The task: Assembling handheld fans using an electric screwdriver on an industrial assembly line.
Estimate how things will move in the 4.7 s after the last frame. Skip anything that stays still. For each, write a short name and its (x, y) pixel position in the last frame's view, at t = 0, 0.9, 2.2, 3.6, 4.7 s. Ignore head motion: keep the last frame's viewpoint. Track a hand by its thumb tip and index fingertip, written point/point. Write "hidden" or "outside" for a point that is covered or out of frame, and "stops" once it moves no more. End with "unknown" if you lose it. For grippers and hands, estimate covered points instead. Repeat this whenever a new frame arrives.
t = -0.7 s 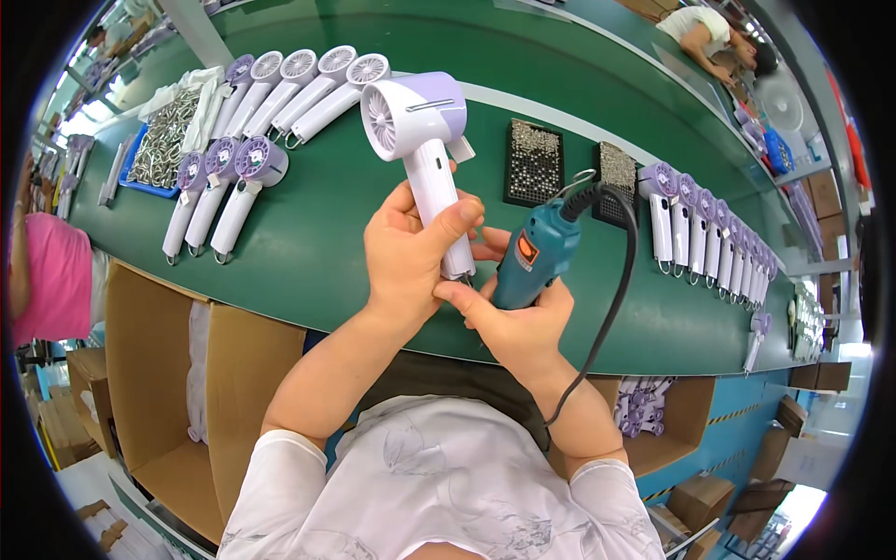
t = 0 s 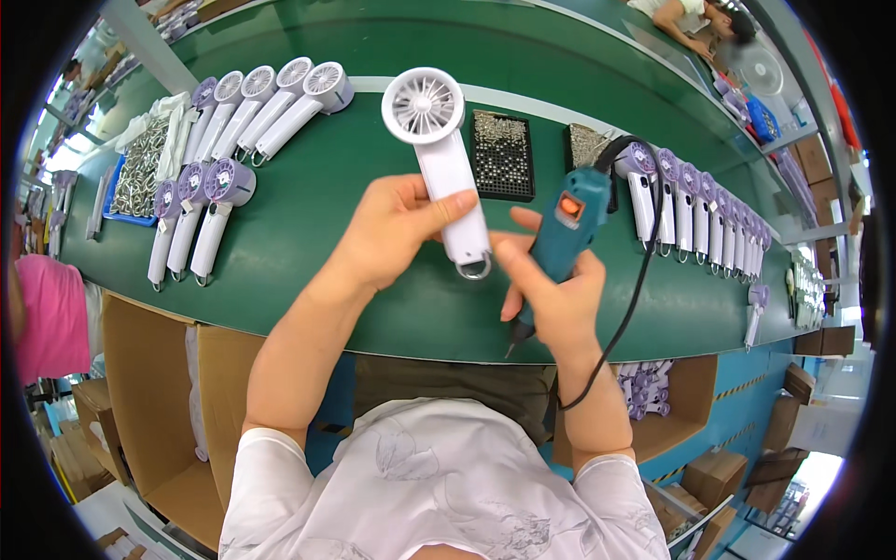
white and purple handheld fan: (442, 165) (446, 169) (447, 167) (455, 166) (427, 252)
teal electric screwdriver: (560, 245) (632, 151) (628, 174) (548, 197) (491, 186)
left hand: (464, 191)/(469, 192) (468, 184)/(454, 204) (471, 183)/(457, 202) (477, 184)/(460, 204) (416, 289)/(399, 250)
right hand: (511, 246)/(523, 215) (626, 118)/(605, 113) (654, 143)/(616, 123) (498, 193)/(496, 185) (463, 207)/(477, 211)

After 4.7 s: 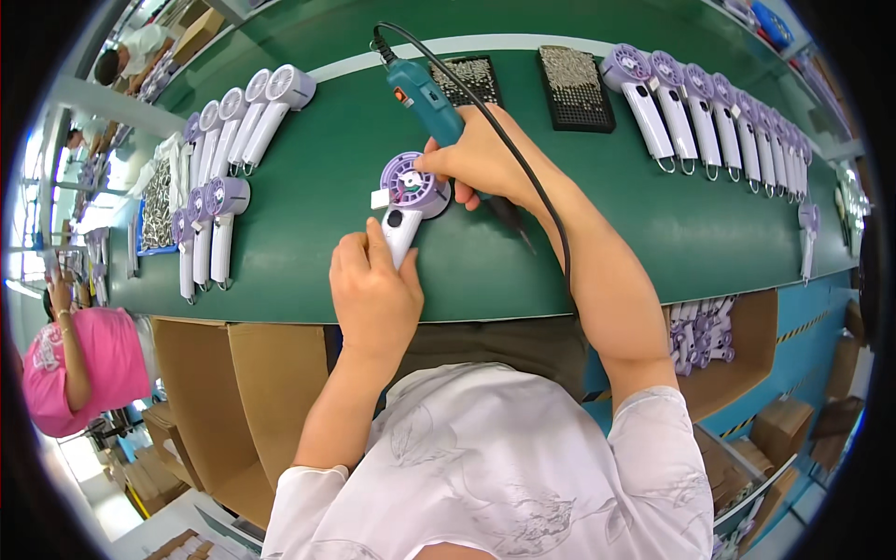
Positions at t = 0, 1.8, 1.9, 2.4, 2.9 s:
white and purple handheld fan: (403, 216) (457, 229) stops
teal electric screwdriver: (451, 133) (563, 46) (563, 45) (559, 43) (539, 35)
left hand: (406, 255)/(377, 220) (448, 213)/(454, 153) (449, 212)/(453, 153) unknown
right hand: (424, 161)/(444, 162) (524, 14)/(516, 33) (524, 15)/(517, 33) (523, 14)/(514, 36) (489, 20)/(494, 30)

